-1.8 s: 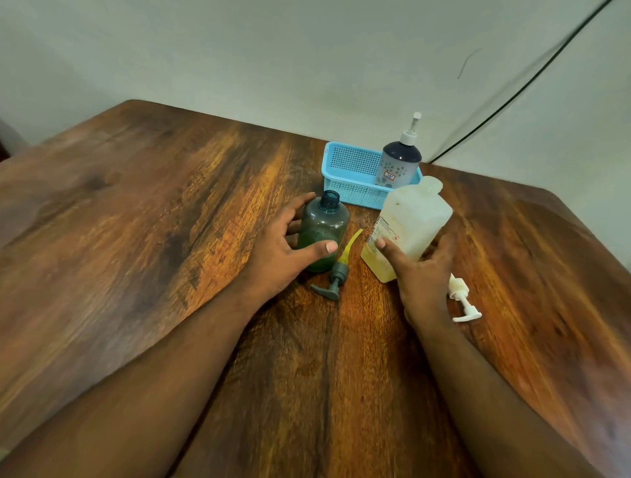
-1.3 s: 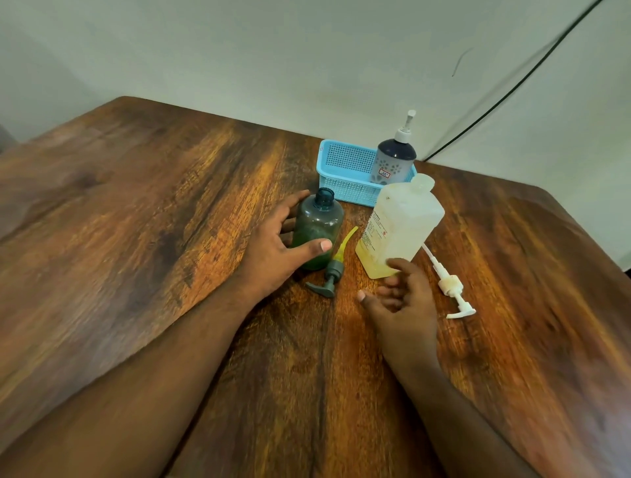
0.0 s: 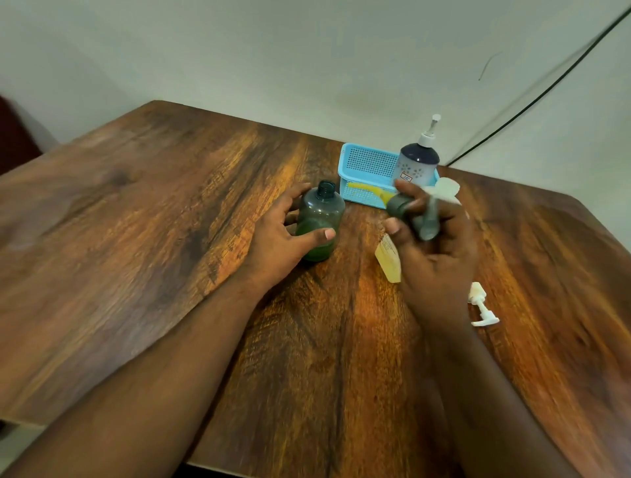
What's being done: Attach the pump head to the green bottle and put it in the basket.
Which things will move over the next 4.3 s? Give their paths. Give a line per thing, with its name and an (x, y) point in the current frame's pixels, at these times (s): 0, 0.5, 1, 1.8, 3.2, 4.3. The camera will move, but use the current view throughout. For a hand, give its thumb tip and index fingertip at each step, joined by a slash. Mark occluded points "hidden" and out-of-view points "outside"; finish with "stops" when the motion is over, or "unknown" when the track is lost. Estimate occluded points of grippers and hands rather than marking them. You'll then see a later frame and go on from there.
dark green pump head: (406, 208) (402, 186) (337, 168) (341, 180) stops
left hand: (331, 233)/(309, 183) (333, 234)/(312, 184) (338, 238)/(319, 186) (337, 240)/(319, 189) (336, 241)/(317, 187) (332, 246)/(320, 193)
right hand: (389, 222)/(404, 200) (388, 194)/(405, 167) (323, 170)/(325, 155) (317, 193)/(339, 175) (317, 204)/(340, 188) (326, 194)/(332, 176)

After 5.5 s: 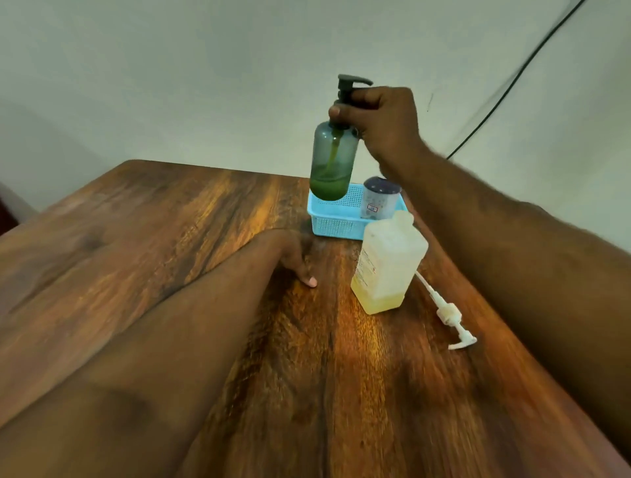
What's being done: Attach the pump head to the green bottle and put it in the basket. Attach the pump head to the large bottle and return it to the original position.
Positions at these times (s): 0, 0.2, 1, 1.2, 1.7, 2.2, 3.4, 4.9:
green translucent bottle: (333, 161) (339, 156) (335, 194) (337, 193) (343, 195) stops
dark green pump head: (346, 93) (350, 95) (340, 158) (345, 158) (348, 164) stops
white pump head: (451, 316) (451, 316) (451, 316) (451, 316) (451, 316) (451, 316) (474, 166) (398, 204)
left hand: (315, 282)/(308, 238) (312, 285)/(314, 230) (311, 283)/(316, 229) (310, 285)/(314, 229) (314, 285)/(304, 236) (343, 264)/(340, 274) (386, 291)/(358, 227) (382, 291)/(354, 229)
right hand: (333, 114)/(336, 106) (338, 114)/(340, 107) (333, 173)/(337, 166) (336, 174)/(342, 168) (354, 183)/(357, 173) (422, 290)/(425, 289) (469, 190)/(447, 177) (380, 224)/(384, 210)

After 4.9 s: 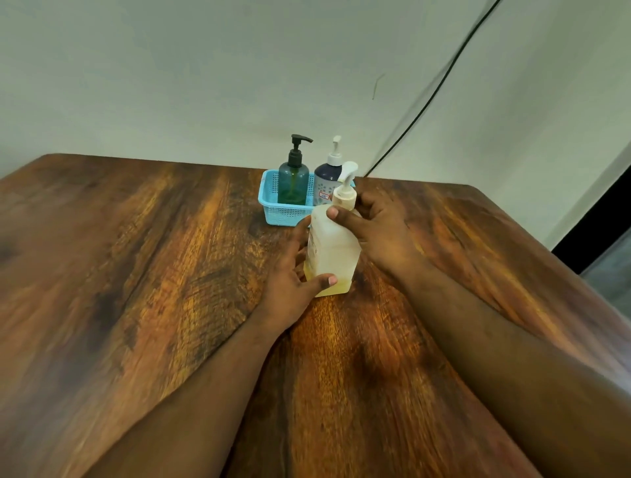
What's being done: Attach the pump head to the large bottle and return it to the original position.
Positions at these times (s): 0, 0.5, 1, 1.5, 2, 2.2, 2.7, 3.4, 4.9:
white pump head: (345, 189) (344, 191) (345, 188) (353, 171) (346, 187) (344, 188) (345, 192) stops
right hand: (328, 210)/(333, 196) (324, 210)/(339, 189) (339, 206)/(346, 184) (340, 193)/(367, 182) (337, 208)/(360, 165) (332, 209)/(354, 163) (324, 217)/(354, 174) (332, 210)/(330, 192) (338, 219)/(329, 195)

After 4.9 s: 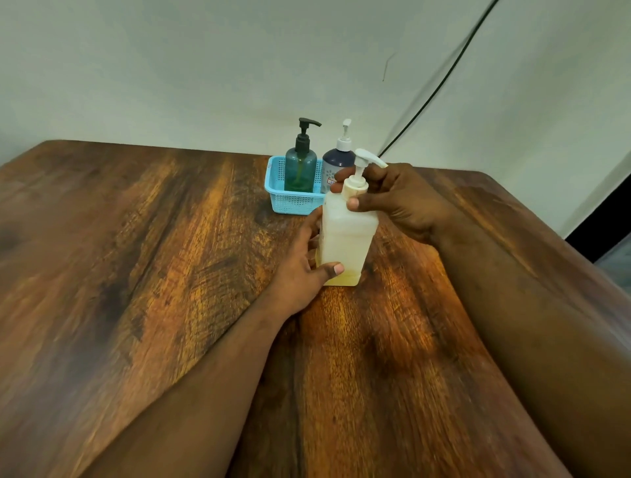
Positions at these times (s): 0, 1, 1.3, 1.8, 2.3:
large translucent white bottle: (347, 237) (398, 229) (473, 206) (511, 164) (491, 165)
white pump head: (357, 180) (423, 172) (505, 153) (529, 121) (509, 128)
left hand: (342, 267)/(318, 208) (371, 271)/(367, 222) (434, 275)/(428, 227) (480, 239)/(457, 203) (467, 232)/(454, 194)
right hand: (350, 206)/(340, 181) (389, 246)/(421, 218) (460, 214)/(496, 203) (495, 172)/(530, 158) (474, 171)/(508, 162)

